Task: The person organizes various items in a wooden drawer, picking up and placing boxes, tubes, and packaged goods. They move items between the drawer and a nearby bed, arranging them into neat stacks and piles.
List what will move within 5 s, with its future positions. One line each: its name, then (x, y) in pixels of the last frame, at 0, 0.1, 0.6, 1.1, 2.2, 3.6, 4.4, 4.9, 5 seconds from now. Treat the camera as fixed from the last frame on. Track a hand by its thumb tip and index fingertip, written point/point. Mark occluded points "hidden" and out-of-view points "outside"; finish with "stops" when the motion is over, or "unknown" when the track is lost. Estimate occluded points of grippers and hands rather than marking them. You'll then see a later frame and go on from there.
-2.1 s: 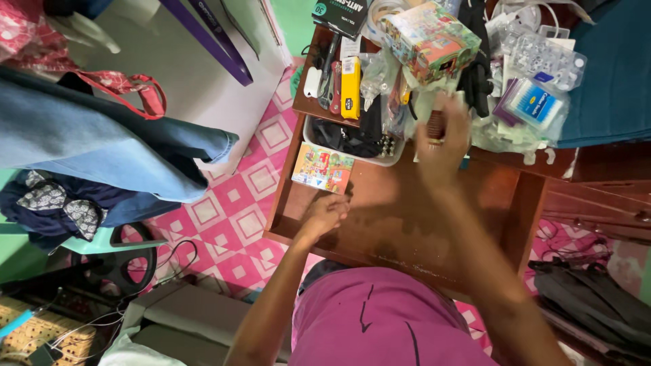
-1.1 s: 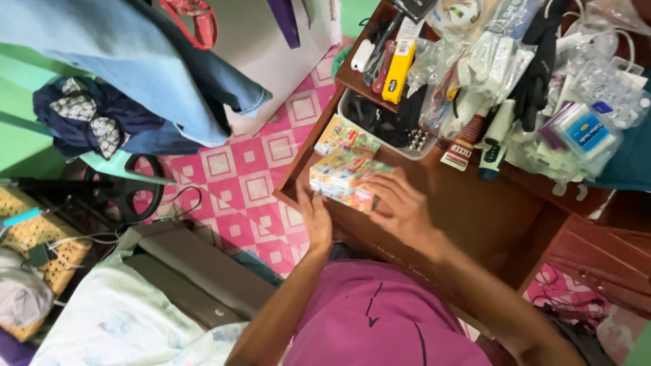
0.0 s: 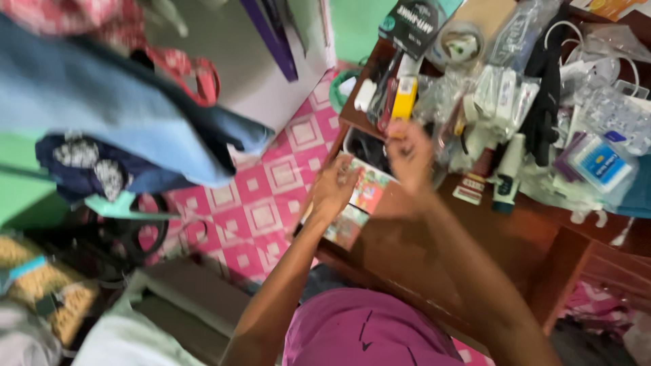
teal and black Anti-Smoke box: (412, 24) (412, 24) (425, 19) (412, 32) (349, 186) stops
left hand: (356, 171)/(350, 155) (356, 133)/(349, 116) (399, 27)/(391, 23) (379, 77)/(377, 42) (323, 204)/(326, 186) (320, 228)/(321, 207) (335, 205)/(335, 184) (349, 191)/(352, 165) (348, 195)/(348, 168)
right hand: (394, 140)/(393, 131) (407, 91)/(412, 84) (418, 62)/(432, 56) (417, 93)/(427, 80) (356, 213)/(364, 205) (362, 206)/(372, 195) (361, 192)/(374, 188) (357, 190)/(379, 175) (359, 195)/(377, 175)

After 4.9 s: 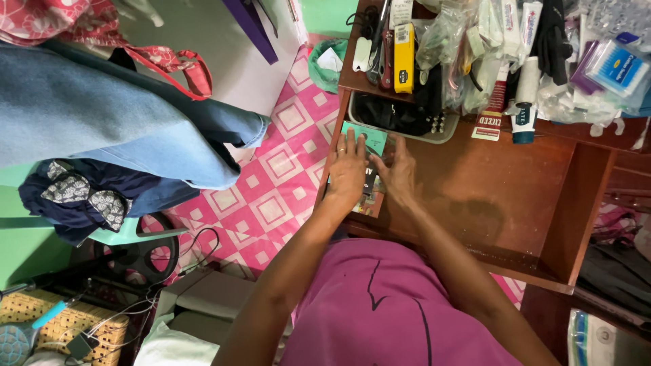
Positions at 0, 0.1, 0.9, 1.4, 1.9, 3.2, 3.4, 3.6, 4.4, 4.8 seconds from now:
teal and black Anti-Smoke box: (365, 158) (365, 156) (362, 156) (359, 157) (365, 177) (371, 154) (373, 150) (371, 149) stops
left hand: (361, 160)/(359, 133) (362, 164)/(355, 137) (353, 193)/(363, 149) (345, 183)/(342, 143) (354, 187)/(348, 155) (354, 169)/(372, 146) (353, 168)/(372, 143) (344, 170)/(360, 138) outside outside
right hand: (371, 156)/(389, 136) (375, 160)/(389, 136) (363, 192)/(369, 153) (380, 167)/(388, 153) (379, 182)/(380, 177) (394, 168)/(400, 157) (393, 170)/(409, 144) (381, 171)/(387, 144) outside outside

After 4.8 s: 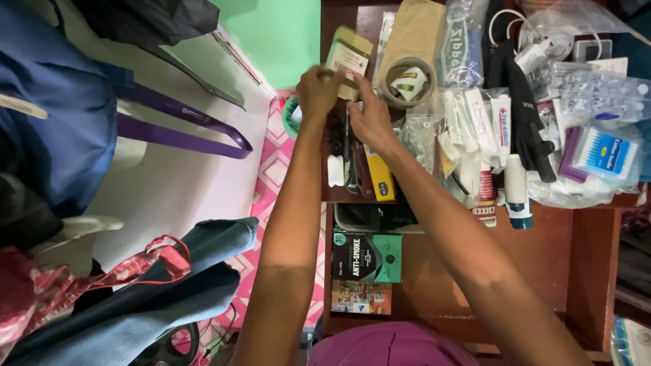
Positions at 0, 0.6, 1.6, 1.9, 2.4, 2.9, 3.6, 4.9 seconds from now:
beige bandages box: (347, 63) (364, 265) (368, 299) stops
silver pill blister packs: (604, 95) (604, 95) (604, 95) (604, 95) (604, 95) (575, 89) (560, 260) (567, 209)
left hand: (343, 68)/(326, 66) (355, 272)/(355, 255) (369, 309)/(367, 283) (408, 285)/(407, 258) (422, 265)/(425, 243) (454, 274)/(456, 253) (535, 298)/(532, 277) (534, 300)/(526, 279)
right hand: (351, 104)/(357, 69) (391, 262)/(383, 247) (425, 265)/(422, 253) (487, 215)/(496, 197) (480, 174)/(468, 133) (588, 123)/(597, 65) (550, 279)/(567, 238) (543, 215)/(542, 191)

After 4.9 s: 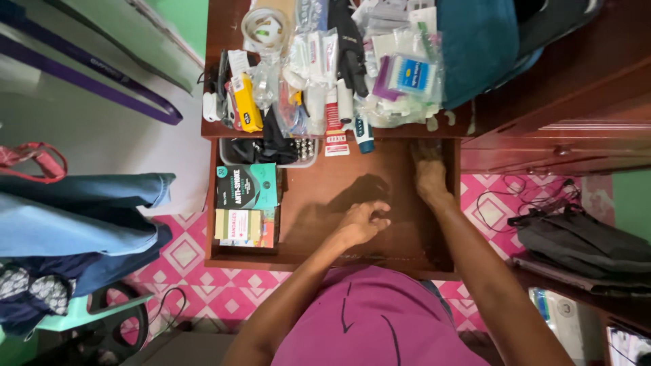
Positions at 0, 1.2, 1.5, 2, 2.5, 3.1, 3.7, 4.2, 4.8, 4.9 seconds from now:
silver pill blister packs: (425, 150) (423, 158) (420, 172) (423, 155) stops
zip bag of white ointment tubes: (311, 59) (311, 59) (311, 59) (311, 59) (311, 59) (311, 55) (338, 133) (358, 206) (413, 232) (415, 232)
left hand: (386, 223)/(386, 209) (372, 221)/(371, 208) (376, 221)/(376, 209) (367, 211)/(366, 198) (323, 125)/(311, 115) (310, 72)/(304, 73) (335, 176)/(329, 175) (354, 218)/(339, 191) (411, 230)/(406, 222) (409, 232)/(398, 221)
right hand: (419, 165)/(412, 140) (408, 176)/(420, 148) (408, 152)/(420, 147) (421, 200)/(415, 164) (397, 178)/(400, 157) (341, 182)/(338, 164) (367, 141)/(348, 134) (365, 201)/(362, 197) (426, 229)/(426, 208) (424, 230)/(425, 210)

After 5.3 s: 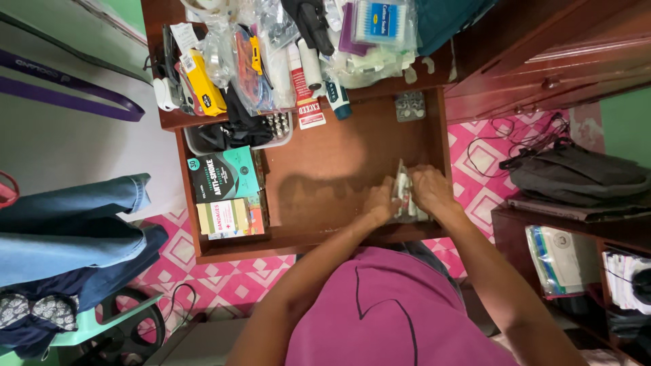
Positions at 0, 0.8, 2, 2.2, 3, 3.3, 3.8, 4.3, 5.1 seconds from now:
bagged cotton buds with blue label: (380, 20) (380, 20) (386, 10) (382, 8) (270, 47) (268, 10) outside (254, 0) (254, 0)
small clear bag of sachets: hidden hidden hidden hidden outside outside outside (353, 119) (316, 213)
left hand: (399, 199)/(391, 182) (363, 79)/(348, 51) (391, 24)/(354, 4) (391, 17)/(364, 9) (278, 52)/(249, 36) (275, 12)/(251, 8) outside (301, 97)/(301, 86) (226, 211)/(195, 201)
right hand: (409, 187)/(409, 174) (400, 38)/(414, 28) (406, 30)/(404, 18) (405, 29)/(414, 13) outside outside outside (354, 118)/(352, 90) (269, 181)/(273, 169)

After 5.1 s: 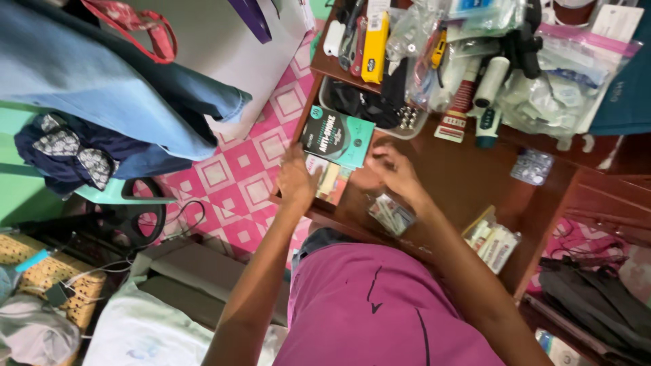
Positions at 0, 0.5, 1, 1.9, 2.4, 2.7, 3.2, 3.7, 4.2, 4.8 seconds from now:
small clear bag of sachets: (391, 213) (391, 213) (391, 213) (391, 213) (382, 209) (377, 219) (378, 218) (386, 193) (382, 157) (380, 155)
left hand: (322, 169)/(300, 145) (301, 183)/(313, 151) (302, 176)/(317, 158) (317, 177)/(316, 149) (310, 191)/(319, 164) (305, 179)/(315, 162) (296, 179)/(315, 147) (317, 197)/(314, 145) (338, 186)/(348, 155) (339, 180)/(351, 150)
right hand: (370, 163)/(374, 154) (354, 153)/(373, 145) (358, 150)/(365, 144) (361, 150)/(378, 134) (378, 227)/(393, 195) (372, 230)/(381, 205) (380, 231)/(378, 206) (386, 195)/(394, 184) (381, 170)/(404, 151) (381, 152)/(394, 141)

